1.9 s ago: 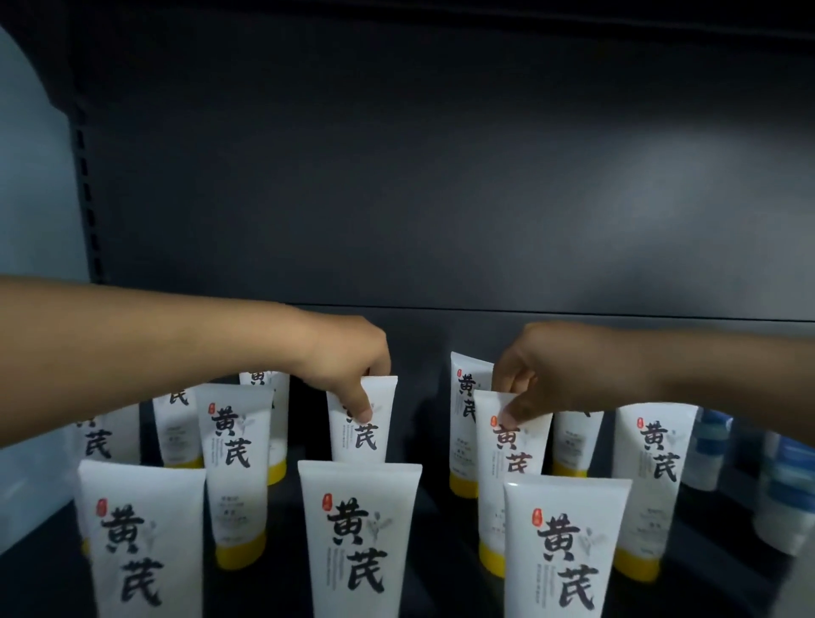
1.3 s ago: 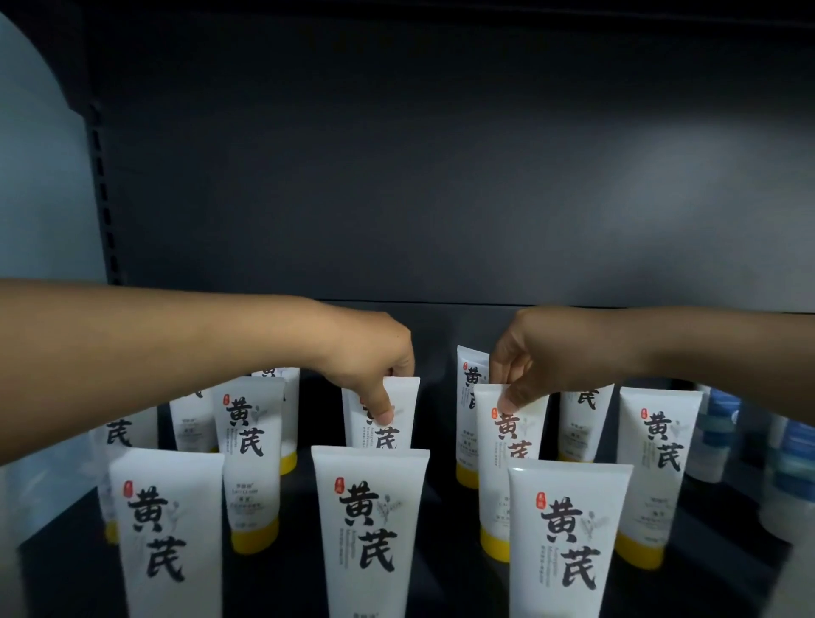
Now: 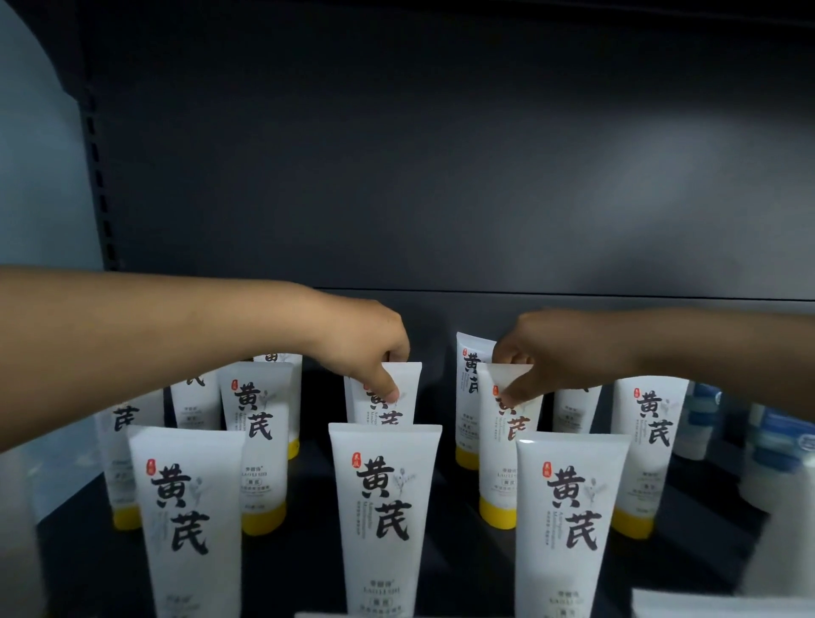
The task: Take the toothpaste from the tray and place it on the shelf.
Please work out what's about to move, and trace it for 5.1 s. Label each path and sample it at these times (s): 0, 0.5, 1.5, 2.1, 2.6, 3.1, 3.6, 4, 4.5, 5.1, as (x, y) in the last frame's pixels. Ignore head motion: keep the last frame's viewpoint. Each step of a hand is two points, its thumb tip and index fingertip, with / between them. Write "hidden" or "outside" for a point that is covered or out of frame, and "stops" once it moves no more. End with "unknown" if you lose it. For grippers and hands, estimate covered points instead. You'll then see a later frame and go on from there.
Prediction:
white tube with yellow cap: (506, 438) (515, 411) stops
white tube with yellow cap: hidden (368, 348) (368, 348) (372, 347) (391, 345) (387, 344) (389, 343) (392, 344) hidden hidden
white tube with yellow cap: (469, 399) (469, 399) (469, 399) (468, 396) (471, 392) (471, 389) (474, 384) (479, 373) (500, 339) (500, 339)
left hand: (408, 395)/(388, 382) (426, 278)/(390, 272) (404, 329)/(377, 320) (388, 345)/(386, 336) (401, 345)/(401, 338) (398, 343)/(396, 336) (393, 345)/(395, 339) (399, 347)/(400, 335) (461, 257)/(427, 257) outside/(732, 198)
right hand: (493, 399)/(496, 385) (496, 360)/(504, 339) (462, 333)/(484, 329) (470, 347)/(466, 339) (476, 342)/(471, 333) (476, 340)/(471, 333) (480, 345)/(473, 337) (476, 337)/(474, 331) (518, 271)/(525, 262) outside

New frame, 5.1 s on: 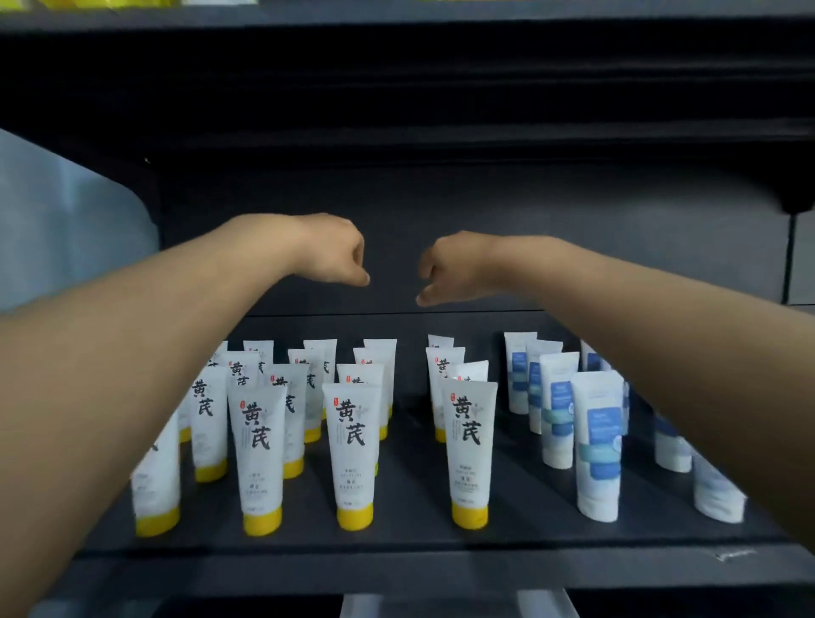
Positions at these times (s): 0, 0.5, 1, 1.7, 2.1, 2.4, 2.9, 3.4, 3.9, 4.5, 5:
white tube with yellow cap: (469, 452) (469, 452) (469, 452) (424, 443) (434, 445) (441, 446) (448, 446) (455, 446) stops
left hand: (372, 277)/(355, 275) (432, 332)/(400, 329) (491, 412)/(463, 400) (495, 393)/(478, 360) (484, 404)/(481, 388) (486, 400)/(484, 386) (488, 401)/(486, 385) (490, 392)/(483, 376) (493, 387)/(485, 372) (495, 315)/(462, 316) (488, 322)/(462, 319)
right hand: (413, 296)/(430, 290) (539, 349)/(569, 338) (651, 437)/(649, 405) (577, 401)/(563, 356) (574, 395)/(566, 374) (573, 394)/(572, 380) (570, 397)/(570, 382) (574, 402)/(568, 387) (575, 402)/(570, 385) (596, 342)/(602, 322) (558, 333)/(564, 322)

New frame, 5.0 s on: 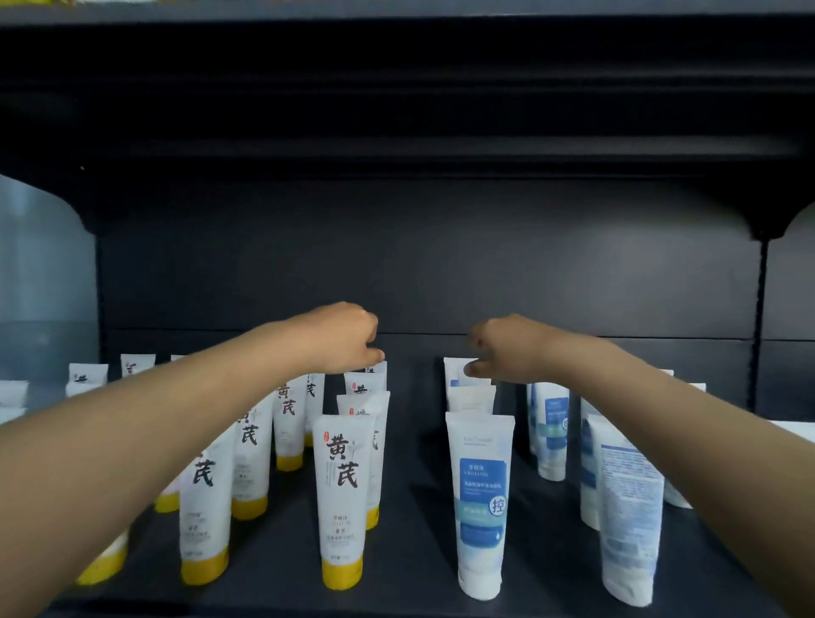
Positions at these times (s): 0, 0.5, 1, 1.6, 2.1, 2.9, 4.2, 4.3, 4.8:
white tube with yellow cap: (376, 446) (376, 446) (355, 392) (357, 398) (352, 406) (356, 412) stops
white and blue tube: (470, 400) (470, 400) (459, 440) (461, 442) (458, 442) (461, 446) (467, 424) stops
left hand: (382, 350)/(361, 345) (391, 358)/(383, 354) (386, 403)/(378, 402) (379, 406)/(373, 407) (373, 403)/(369, 404) (376, 403)/(371, 407) (372, 329)/(353, 335) (371, 335)/(354, 337) (391, 350)/(373, 350)
right hand: (463, 365)/(479, 352) (444, 353)/(450, 345) (455, 404)/(455, 399) (454, 404)/(464, 406) (450, 402)/(454, 404) (454, 411)/(457, 409) (454, 355)/(470, 342) (456, 344)/(467, 333) (446, 352)/(452, 350)

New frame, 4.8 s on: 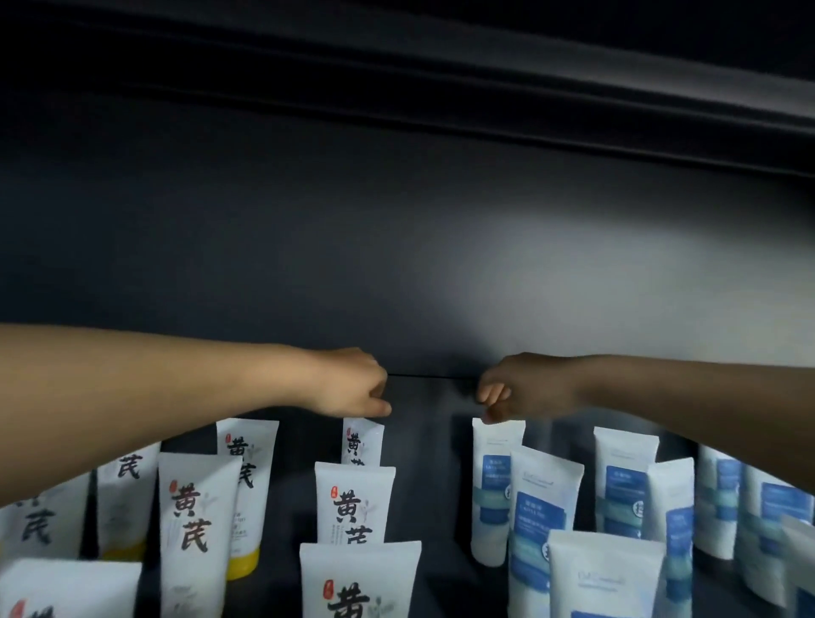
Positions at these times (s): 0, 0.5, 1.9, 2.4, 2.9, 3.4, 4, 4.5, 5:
white tube with yellow cap: (354, 506) (354, 506) (354, 506) (354, 506) (360, 506) (367, 502) stops
white tube with yellow cap: (362, 443) (363, 447) (385, 447) stops
white and blue tube: (539, 519) (539, 519) (539, 519) (539, 519) (553, 491) (544, 524) (539, 510) (523, 532) (523, 531)
left hand: (390, 404)/(358, 401) (376, 427)/(368, 421) (381, 387)/(365, 390) (410, 374)/(382, 389) (378, 457)/(364, 447) (375, 477)/(370, 469) stops
right hand: (480, 411)/(482, 403) (478, 427)/(476, 419) (477, 402)/(486, 402) (500, 422)/(521, 404) (529, 466)/(539, 455) (536, 480)/(531, 470) (527, 474)/(521, 464) (516, 470)/(511, 466) (519, 475)/(521, 475)

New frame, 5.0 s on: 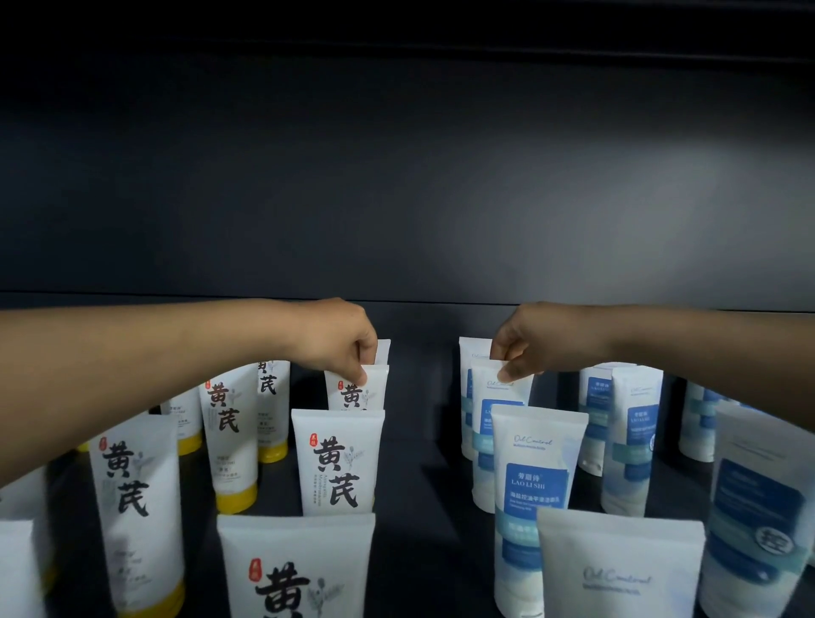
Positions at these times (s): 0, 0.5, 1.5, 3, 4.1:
white and blue tube: (490, 419) (491, 419) (504, 464) stops
left hand: (371, 379)/(367, 375) (371, 363)/(361, 362) (502, 352)/(397, 358) outside outside
right hand: (494, 379)/(496, 379) (490, 368)/(493, 367) (763, 423)/(751, 346) outside outside

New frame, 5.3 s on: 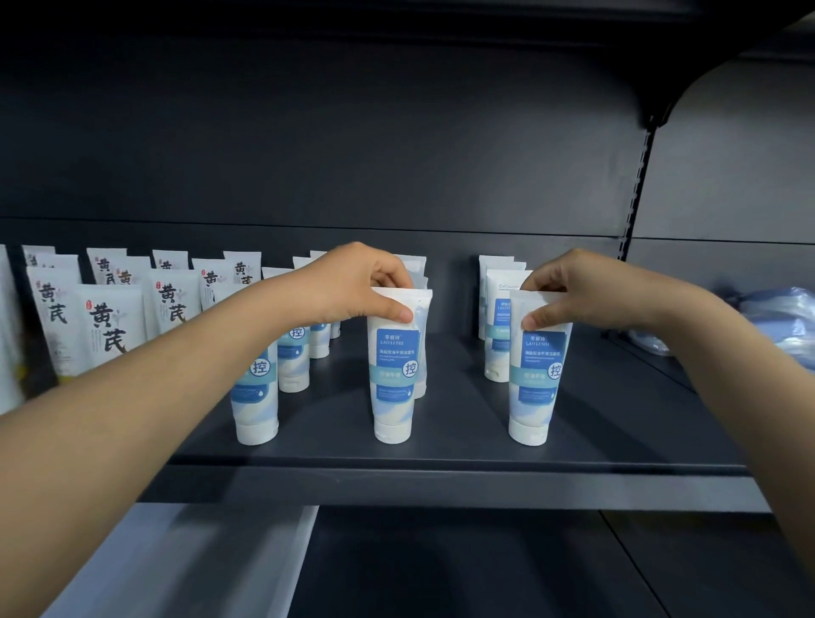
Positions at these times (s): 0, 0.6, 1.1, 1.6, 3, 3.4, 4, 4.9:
white and blue tube: (536, 367) (537, 368) (537, 366) (559, 336) stops
white and blue tube: (422, 370) (422, 370) (422, 370) (422, 370) (411, 326) (408, 325) (397, 322) (401, 319)
left hand: (414, 320)/(414, 303) (419, 316)/(415, 306) (419, 299)/(412, 297) (406, 229)/(386, 230) (432, 288)/(433, 290) (417, 284)/(412, 286) (408, 280)/(400, 284) (412, 284)/(406, 287)
right hand: (518, 325)/(518, 314) (520, 327)/(519, 317) (520, 323)/(521, 311) (519, 259)/(536, 243) (498, 284)/(500, 289) (497, 285)/(500, 289) (501, 282)/(503, 286) (506, 279)/(506, 289)

